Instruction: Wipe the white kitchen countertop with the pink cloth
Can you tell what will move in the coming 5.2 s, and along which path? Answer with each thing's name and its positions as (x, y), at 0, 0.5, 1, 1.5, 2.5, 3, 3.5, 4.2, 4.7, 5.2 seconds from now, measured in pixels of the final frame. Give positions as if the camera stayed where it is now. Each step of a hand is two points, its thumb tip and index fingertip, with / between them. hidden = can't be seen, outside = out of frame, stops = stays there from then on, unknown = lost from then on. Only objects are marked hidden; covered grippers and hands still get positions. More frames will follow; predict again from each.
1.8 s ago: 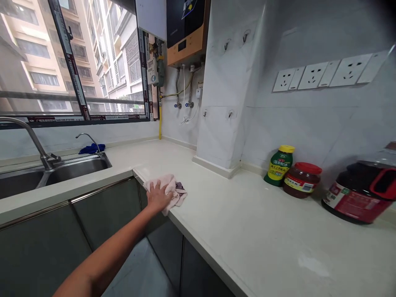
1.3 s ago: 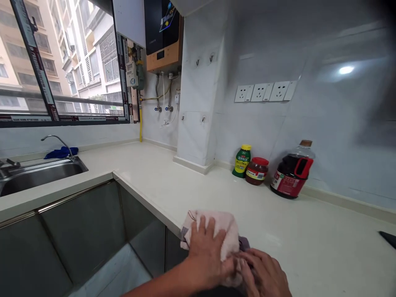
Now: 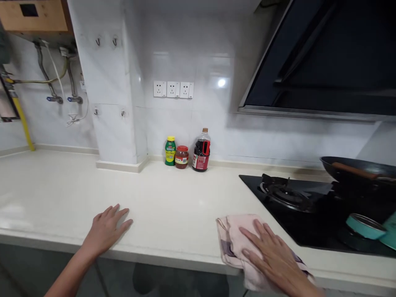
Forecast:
pink cloth: (255, 252) (250, 213) (209, 185) (163, 205) (174, 240) (223, 211) (201, 185) (168, 181) (153, 180) (129, 199)
left hand: (127, 222)/(126, 211) (126, 225)/(126, 213) (128, 226)/(128, 214) (128, 223)/(127, 214) (127, 220)/(127, 212) (135, 191)/(134, 188) (135, 191)/(135, 193) (136, 190)/(135, 193) (128, 182)/(129, 179) (117, 174)/(119, 172)
right hand: (243, 252)/(240, 230) (241, 208)/(241, 199) (197, 182)/(203, 175) (160, 204)/(156, 195) (163, 248)/(161, 227) (225, 214)/(225, 201) (190, 181)/(195, 177) (157, 180)/(160, 177) (141, 180)/(141, 174) (107, 210)/(99, 199)

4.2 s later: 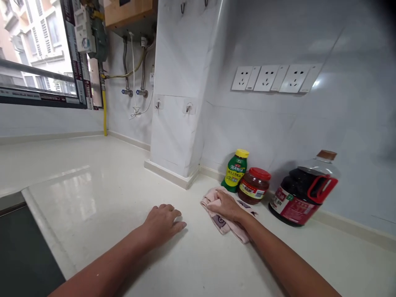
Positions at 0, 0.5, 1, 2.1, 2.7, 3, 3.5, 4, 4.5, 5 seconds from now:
pink cloth: (226, 214) (204, 203) (171, 233) (301, 261) (178, 268) (216, 272) (261, 260) outside (320, 292) outside
left hand: (184, 222)/(180, 222) (175, 205)/(176, 198) (164, 189)/(167, 185) (180, 205)/(182, 209) (177, 202)/(177, 199) (182, 212)/(181, 212) (181, 209)/(180, 212) (181, 215)/(175, 226) stops
right hand: (210, 205)/(214, 201) (189, 198)/(189, 188) (141, 239)/(136, 216) (269, 232)/(278, 225) (151, 284)/(149, 241) (202, 276)/(196, 241) (232, 235)/(237, 221) outside (281, 256)/(287, 240) outside

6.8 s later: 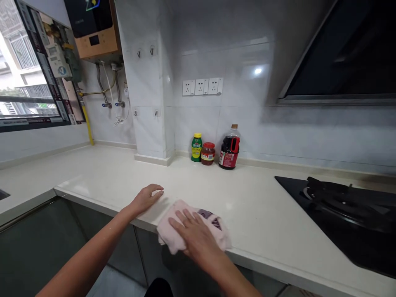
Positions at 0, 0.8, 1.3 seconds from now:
pink cloth: (192, 227) (179, 219) (198, 189)
right hand: (187, 252)/(170, 221) (169, 224)/(163, 204) (187, 187)/(189, 178)

